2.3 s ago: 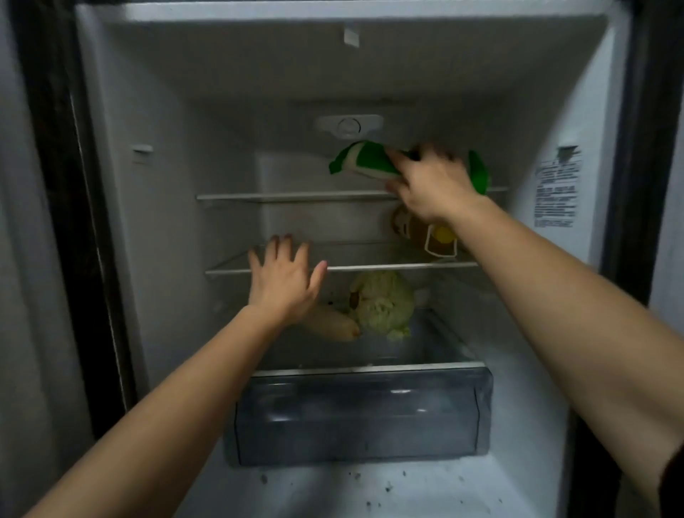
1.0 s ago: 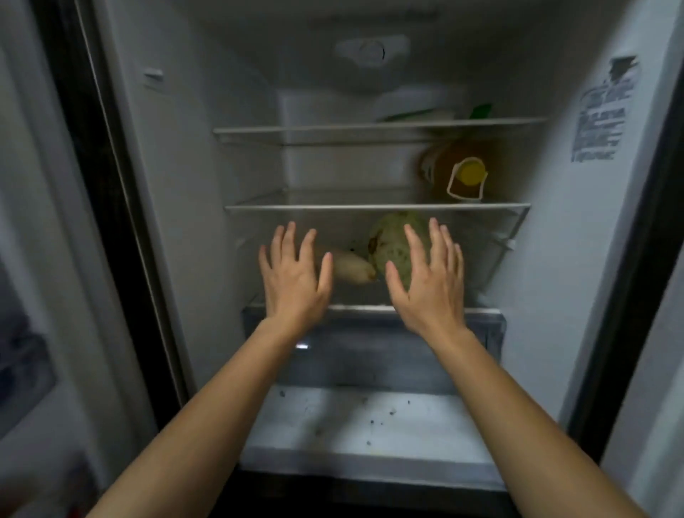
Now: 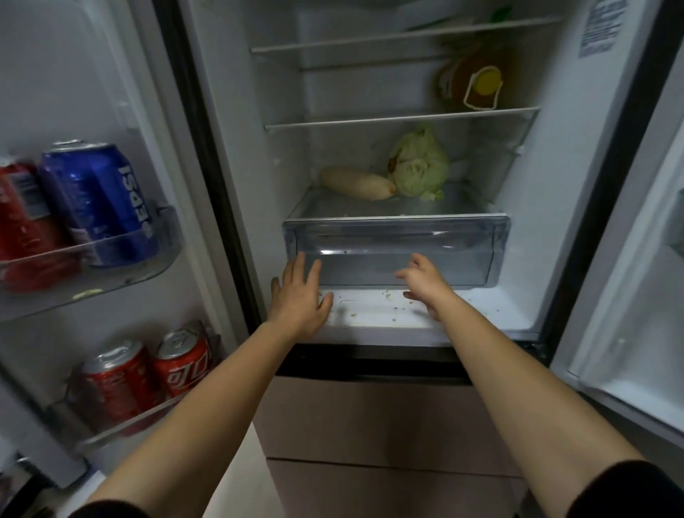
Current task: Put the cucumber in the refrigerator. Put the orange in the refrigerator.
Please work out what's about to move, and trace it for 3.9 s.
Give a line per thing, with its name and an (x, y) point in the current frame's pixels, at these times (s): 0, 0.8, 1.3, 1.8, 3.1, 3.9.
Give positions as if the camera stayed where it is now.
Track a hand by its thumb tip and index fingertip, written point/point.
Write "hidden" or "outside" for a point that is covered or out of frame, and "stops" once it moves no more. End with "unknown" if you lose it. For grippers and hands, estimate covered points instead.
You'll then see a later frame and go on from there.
clear refrigerator drawer: (395, 252) (400, 262) (402, 294) (399, 303) stops
left hand: (331, 290)/(315, 256) (356, 266)/(345, 224) (347, 300)/(337, 260) (341, 311)/(329, 272) unknown
right hand: (399, 273)/(413, 254) (424, 228)/(413, 237) (433, 254)/(424, 265) (417, 289)/(416, 300) outside outside

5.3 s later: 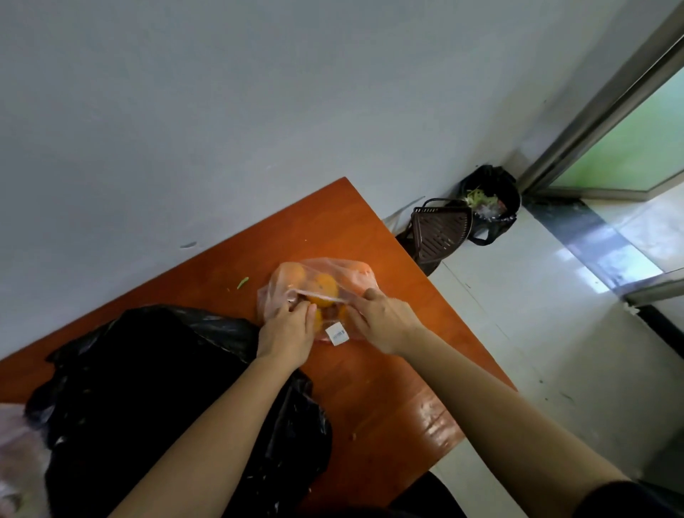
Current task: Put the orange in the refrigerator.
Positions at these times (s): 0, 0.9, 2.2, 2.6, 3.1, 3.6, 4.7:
orange: (348, 314) (374, 281) hidden hidden hidden hidden hidden
small translucent plastic bag: (321, 297) (336, 307) hidden hidden hidden hidden hidden
left hand: (314, 304)/(310, 309) (336, 322)/(303, 284) unknown
right hand: (349, 307)/(351, 305) (363, 297)/(380, 261) unknown

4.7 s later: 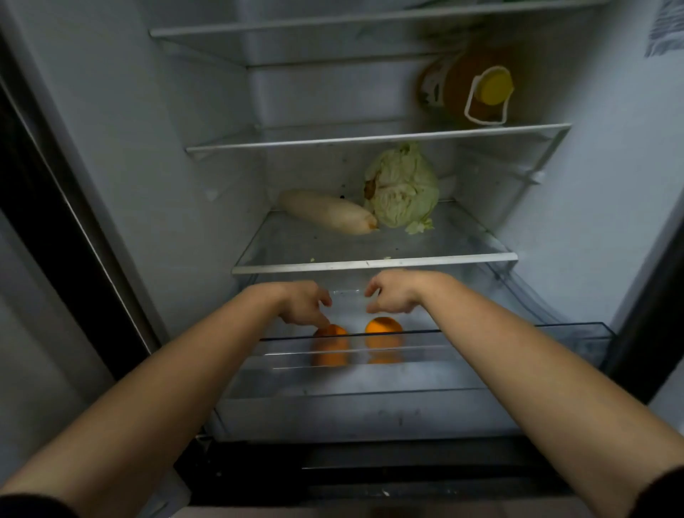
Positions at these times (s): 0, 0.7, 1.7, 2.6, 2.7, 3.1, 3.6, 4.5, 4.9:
left hand: (331, 324)/(327, 302) (218, 360)/(189, 307) unknown
right hand: (366, 307)/(365, 292) (324, 294)/(343, 242) unknown

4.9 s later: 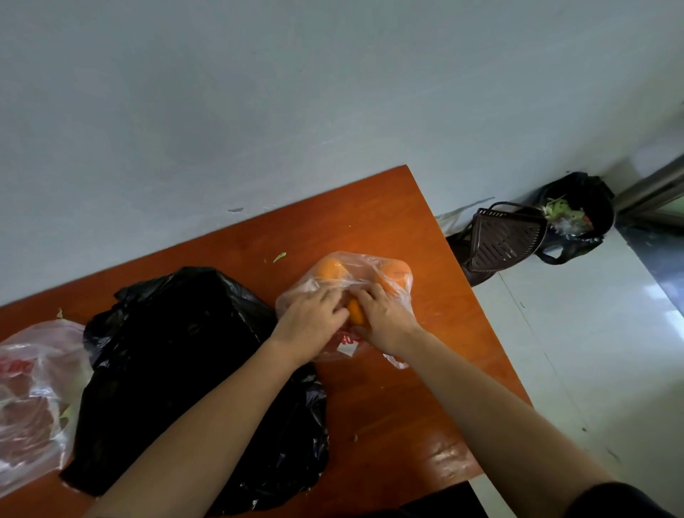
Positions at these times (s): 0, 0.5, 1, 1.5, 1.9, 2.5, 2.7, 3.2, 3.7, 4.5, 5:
orange: (310, 304) (315, 305) (308, 307) (283, 291) (328, 302) hidden hidden hidden hidden hidden hidden
orange: (358, 311) (353, 316) (354, 316) (353, 295) (467, 354) hidden hidden hidden hidden hidden hidden
left hand: (329, 319)/(336, 313) (329, 323)/(308, 284) (327, 324)/(317, 285) (313, 317)/(291, 275) (358, 332)/(347, 269) unknown
right hand: (352, 329)/(353, 289) (352, 333)/(344, 289) (354, 338)/(346, 291) (333, 321)/(350, 262) (432, 371)/(485, 317) unknown

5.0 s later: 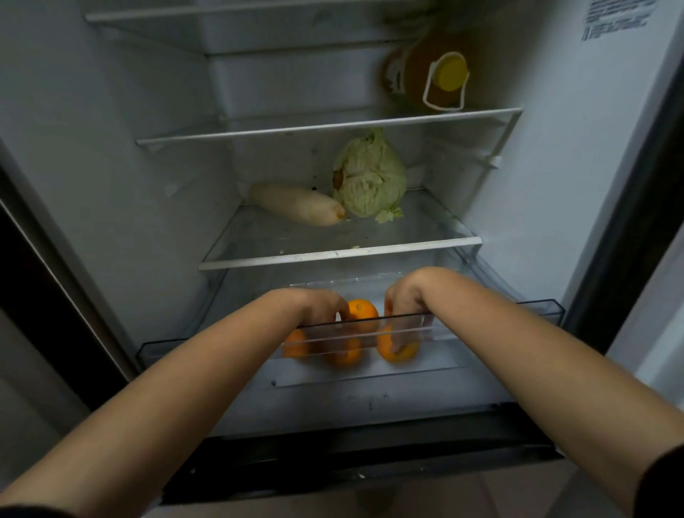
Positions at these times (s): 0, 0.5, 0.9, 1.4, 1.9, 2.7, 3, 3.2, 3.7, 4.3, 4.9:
left hand: (342, 346)/(348, 323) (277, 251)/(261, 233) (204, 441)/(178, 385) unknown
right hand: (395, 357)/(406, 338) (357, 242)/(366, 228) (302, 328)/(324, 289) unknown

